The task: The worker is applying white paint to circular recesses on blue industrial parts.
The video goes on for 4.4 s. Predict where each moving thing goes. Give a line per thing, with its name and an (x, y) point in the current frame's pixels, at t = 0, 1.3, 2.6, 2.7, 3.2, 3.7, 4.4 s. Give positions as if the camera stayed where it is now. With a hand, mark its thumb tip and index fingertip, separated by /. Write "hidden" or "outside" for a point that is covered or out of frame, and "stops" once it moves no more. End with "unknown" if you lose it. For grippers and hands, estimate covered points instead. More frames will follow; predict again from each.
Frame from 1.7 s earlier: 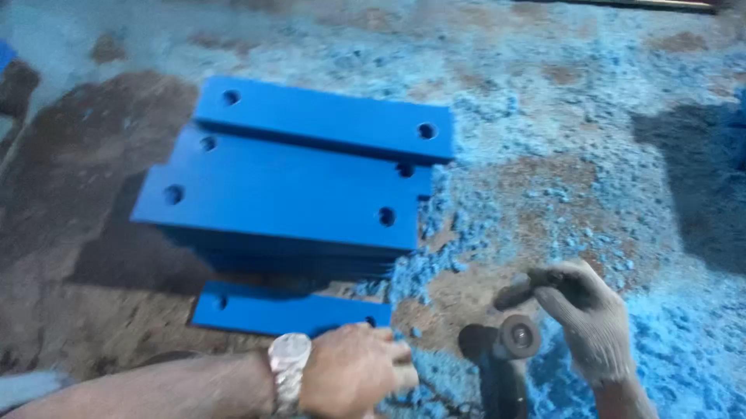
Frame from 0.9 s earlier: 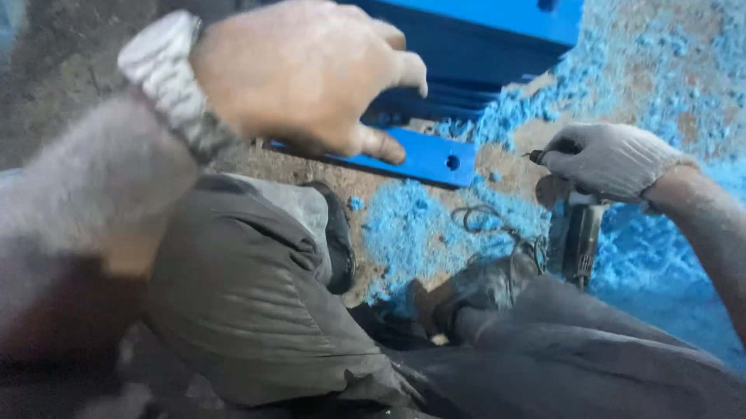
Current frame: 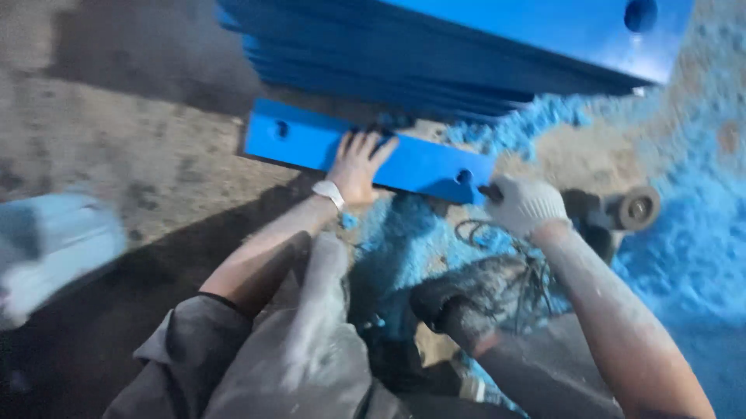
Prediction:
small dark-handled hand tool: (491, 192) (462, 198) (433, 171) (436, 162) (448, 182) (452, 175) (479, 175)
blue plate with two holes: (368, 154) (361, 163) stops
left hand: (387, 196)/(397, 143) (383, 198)/(395, 140) (372, 178)/(394, 136) (383, 199)/(397, 140) (385, 194)/(396, 134) (368, 186)/(394, 138) (383, 200)/(390, 141)
right hand: (488, 199)/(493, 194) (464, 202)/(471, 211) (439, 180)/(449, 182) (449, 166)/(465, 176) (464, 186)/(463, 187) (456, 178)/(470, 176) (479, 181)/(489, 180)

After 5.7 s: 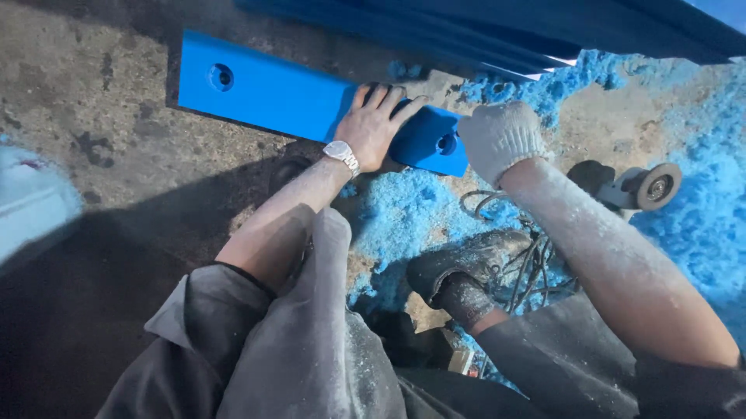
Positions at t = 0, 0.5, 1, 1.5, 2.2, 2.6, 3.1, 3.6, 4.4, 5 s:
small dark-handled hand tool: (458, 127) (466, 146) (446, 146) (446, 141) (440, 144) (444, 146) (454, 149) (497, 145) (513, 120) (488, 131)
blue plate with two holes: (331, 109) (333, 113) (335, 113) (331, 114) (331, 116) (330, 114) (336, 117) (348, 113) (360, 144) (178, 99)
left hand: (383, 146)/(426, 97) (382, 133)/(426, 96) (389, 120)/(423, 97) (407, 167)/(422, 99) (402, 171)/(415, 104) (392, 125)/(423, 94) (382, 146)/(422, 101) (377, 162)/(402, 91) (386, 191)/(407, 115) (159, 103)/(120, 76)
right hand: (480, 146)/(478, 142) (478, 155)/(486, 160) (454, 180)/(464, 182) (450, 148)/(474, 153) (459, 144)/(462, 146) (445, 174)/(449, 172) (463, 163)/(470, 160) (487, 155)/(490, 138) (496, 128)/(506, 113) (471, 149)/(481, 123)

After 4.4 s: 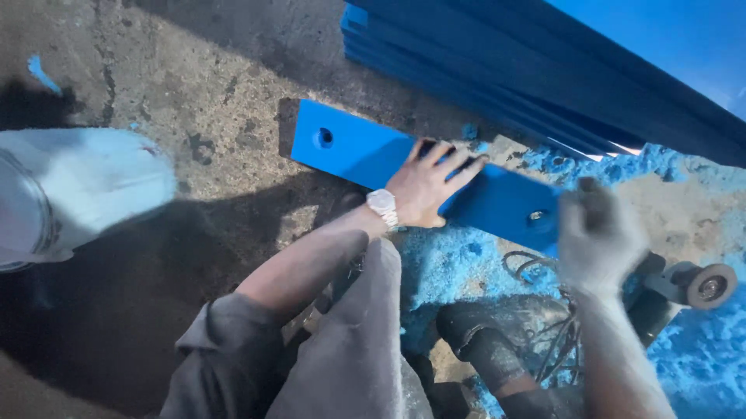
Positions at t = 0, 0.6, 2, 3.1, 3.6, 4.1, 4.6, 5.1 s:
small dark-handled hand tool: (589, 196) (573, 203) (514, 201) (518, 200) (527, 191) (536, 182) (505, 188) (508, 174)
blue plate with two holes: (427, 176) (311, 103) (396, 147) (395, 146) (402, 138) stops
left hand: (437, 225)/(482, 163) (310, 106)/(263, 69) (426, 194)/(472, 149) (432, 192)/(474, 143) (450, 172)/(485, 135) (442, 157)/(488, 136) (444, 151)/(481, 134) (451, 203)/(485, 131)
right hand: (570, 199)/(583, 188) (554, 214)/(567, 193) (517, 211)/(528, 205) (519, 206)/(534, 212) (502, 207)/(506, 211) (536, 189)/(557, 201) (524, 197)/(527, 198) (516, 177)/(535, 174)

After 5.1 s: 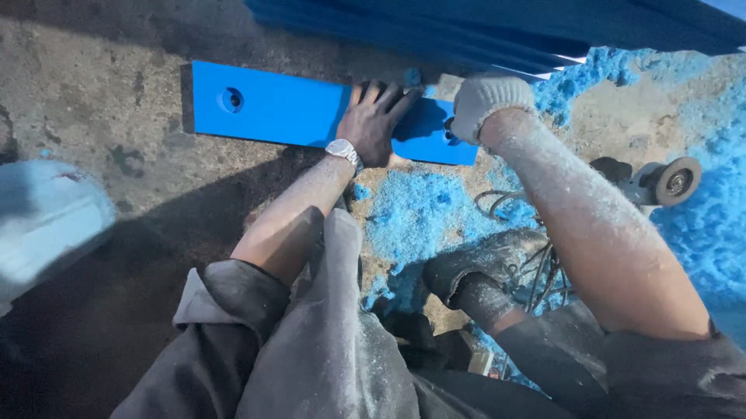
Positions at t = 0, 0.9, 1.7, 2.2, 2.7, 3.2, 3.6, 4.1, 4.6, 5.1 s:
small dark-handled hand tool: (450, 125) (480, 137) (481, 142) (483, 145) (490, 152) (469, 151) (451, 163) (451, 168) (452, 178) (506, 146)
blue plate with two holes: (339, 116) (337, 119) (335, 121) (334, 125) (172, 141) (84, 24) (88, 6) outside stops
blue plate with two holes: (719, 5) (719, 5) (719, 5) (719, 5) (719, 5) (719, 5) (719, 5) (719, 5) outside (348, 143)
left hand: (406, 170)/(415, 88) (387, 150)/(417, 94) (390, 157)/(408, 105) (385, 152)/(409, 95) (257, 171)/(252, 94) (165, 129)/(185, 85) (224, 140)/(136, 92) outside (511, 43)/outside (363, 198)/(447, 136)
right hand: (458, 126)/(476, 117) (475, 139)/(491, 145) (430, 157)/(440, 155) (489, 155)/(501, 151) (488, 163)/(493, 144) (466, 164)/(472, 143) (450, 176)/(452, 156) (451, 175)/(447, 171) (454, 181)/(447, 183) (510, 149)/(507, 142)

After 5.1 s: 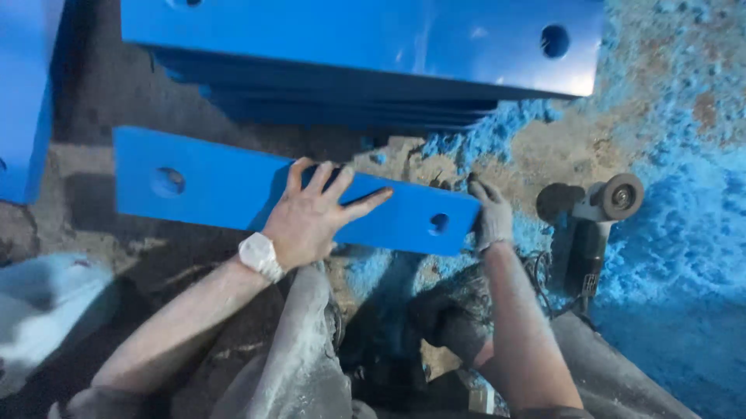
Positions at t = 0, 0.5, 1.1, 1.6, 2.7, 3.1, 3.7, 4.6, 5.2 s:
small dark-handled hand tool: (472, 183) (457, 175) (430, 168) (422, 185) (428, 168) (403, 172) (430, 168) (478, 164) (464, 176)
blue plate with two holes: (303, 198) (315, 167) (311, 170) (312, 170) (315, 167) (314, 167) (313, 167) (173, 134) (301, 187)
left hand: (333, 243)/(390, 182) (346, 203)/(374, 153) (356, 206)/(365, 144) (359, 208)/(367, 143) (341, 187)/(369, 142) (342, 170)/(371, 140) (347, 190)/(365, 140) (244, 191)/(126, 175) (275, 173)/(281, 184)
right hand: (475, 185)/(473, 179) (451, 181)/(457, 160) (429, 172)/(437, 167) (427, 190)/(439, 196) (433, 170)/(436, 171) (416, 171)/(421, 172) (427, 166)/(451, 173) (485, 170)/(478, 162) (465, 180)/(462, 173)

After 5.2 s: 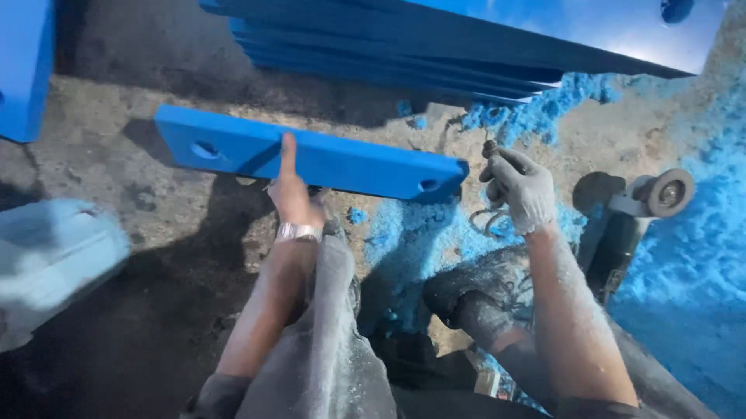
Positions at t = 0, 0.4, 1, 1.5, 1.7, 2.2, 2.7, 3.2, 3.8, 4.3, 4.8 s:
small dark-handled hand tool: (494, 155) (467, 162) (462, 143) (466, 160) (452, 167) (451, 143) (471, 151) (512, 140) (480, 141) (449, 148) (441, 156)
blue plate with two holes: (315, 157) (325, 135) (337, 139) (337, 138) (337, 136) (344, 136) (337, 130) (303, 126) (121, 19) outside outside
left hand: (289, 140)/(291, 152) (376, 190)/(383, 129) (379, 170)/(413, 112) (383, 177)/(411, 112) (392, 179)/(410, 108) (396, 178)/(421, 110) (394, 170)/(412, 103) (339, 175)/(378, 110) (139, 65)/(189, 64) (136, 84)/(35, 37) (110, 87)/(33, 60)
right hand: (497, 160)/(491, 152) (460, 168)/(462, 152) (469, 149)/(471, 140) (468, 164)/(474, 167) (461, 175)/(463, 178) (457, 145)/(471, 150) (472, 155)/(491, 168) (516, 141)/(506, 136) (481, 141)/(476, 136) (450, 154)/(448, 150) (441, 160)/(439, 153)

